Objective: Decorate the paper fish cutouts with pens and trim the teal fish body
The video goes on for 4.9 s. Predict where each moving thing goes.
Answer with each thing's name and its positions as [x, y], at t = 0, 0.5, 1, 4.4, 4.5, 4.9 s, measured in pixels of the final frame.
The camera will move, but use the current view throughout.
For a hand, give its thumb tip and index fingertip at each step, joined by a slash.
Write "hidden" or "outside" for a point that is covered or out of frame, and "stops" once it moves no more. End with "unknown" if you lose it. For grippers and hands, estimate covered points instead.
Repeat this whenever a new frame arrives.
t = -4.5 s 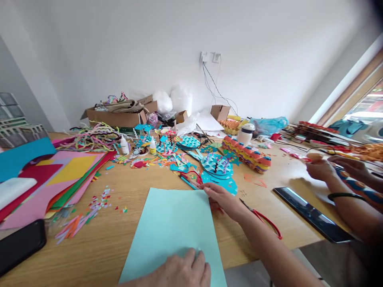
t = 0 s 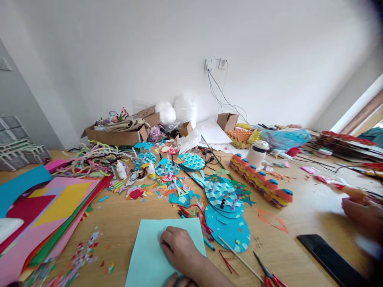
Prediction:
right hand: [163, 244]/[162, 246] [162, 251]/[160, 246] [166, 234]/[164, 231] [139, 213]/[130, 211] [137, 214]/[127, 212] [129, 219]/[123, 213]

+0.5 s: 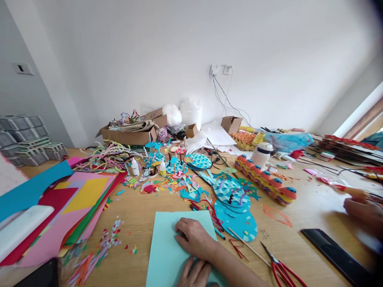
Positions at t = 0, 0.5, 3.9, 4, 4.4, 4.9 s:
left hand: [214, 283]/[211, 266] outside/[213, 278] [197, 286]/[208, 286] [192, 284]/[207, 285] [182, 269]/[198, 279] [129, 207]/[128, 204]
right hand: [178, 238]/[176, 235] [182, 223]/[180, 221] [155, 205]/[146, 203] [153, 206]/[144, 204] [146, 210]/[140, 205] [151, 200]/[151, 201]

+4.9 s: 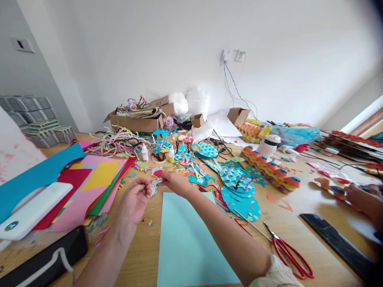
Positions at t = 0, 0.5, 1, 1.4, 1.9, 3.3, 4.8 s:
round black-outlined fish cutout: [154, 186] [177, 200] [183, 207] [189, 201] [191, 205] [167, 207] [168, 206]
left hand: [147, 186]/[146, 183] [170, 230]/[177, 212] [168, 237]/[173, 220] [166, 208]/[174, 201] [165, 220]/[171, 211] [159, 222]/[169, 214] [163, 218]/[172, 210]
right hand: [163, 183]/[163, 183] [182, 200]/[177, 198] [187, 206]/[183, 204] [191, 198]/[190, 191] [194, 202]/[193, 200] [173, 207]/[168, 204] [155, 184]/[151, 183]

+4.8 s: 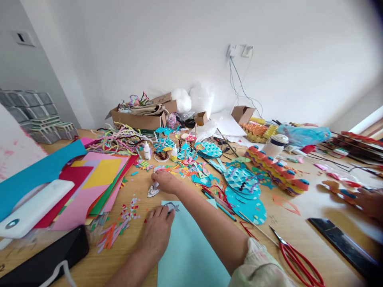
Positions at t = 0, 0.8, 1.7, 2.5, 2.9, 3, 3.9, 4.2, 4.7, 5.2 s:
round pinkish-white fish cutout: [153, 191] [152, 187] [152, 187] [152, 189] [153, 188] [153, 188] [188, 201] [187, 205] stops
left hand: [166, 218]/[174, 210] [165, 219]/[173, 210] [162, 219]/[173, 211] [166, 220]/[175, 211] [165, 220]/[175, 211] [165, 219]/[175, 210] [164, 220]/[175, 210] [163, 219]/[175, 209] [169, 215]/[176, 213] [175, 216]/[184, 208]
right hand: [157, 183]/[154, 182] [170, 176]/[165, 174] [232, 277]/[225, 279] [156, 190]/[147, 186] [156, 190]/[150, 185] [156, 190]/[151, 184] [190, 199]/[189, 196] [191, 204]/[187, 201] stops

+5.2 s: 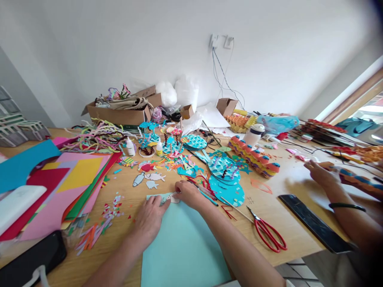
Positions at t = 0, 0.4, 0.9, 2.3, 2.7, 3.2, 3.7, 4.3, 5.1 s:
right hand: [176, 196]/[176, 193] [194, 187]/[191, 188] [184, 199]/[179, 196] [200, 188]/[199, 190] [203, 188]/[205, 194] [208, 190]/[207, 191] [207, 191]/[205, 190] [202, 188]/[203, 192] [195, 191]/[190, 183]

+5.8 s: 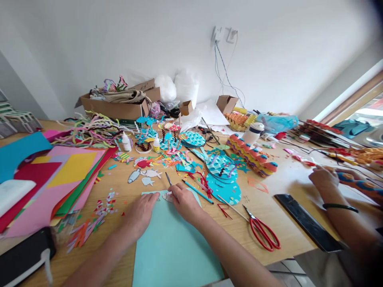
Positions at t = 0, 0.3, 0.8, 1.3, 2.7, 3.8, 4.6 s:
round black-outlined fish cutout: [159, 196] [158, 197] [149, 199] stops
slender gray pen with black tip: [170, 182] [170, 181] [184, 181] [159, 188] [166, 198] [160, 197] [162, 189]
left hand: [151, 204]/[162, 199] [151, 203]/[160, 205] [133, 209]/[146, 204] [135, 217]/[148, 209] [148, 218]/[153, 205] [142, 212]/[150, 206] [139, 204]/[150, 204]
right hand: [174, 196]/[167, 192] [173, 194]/[167, 191] [172, 182]/[176, 178] [150, 189]/[148, 190] [157, 200]/[152, 198] [150, 195]/[147, 199] [154, 200]/[153, 199]

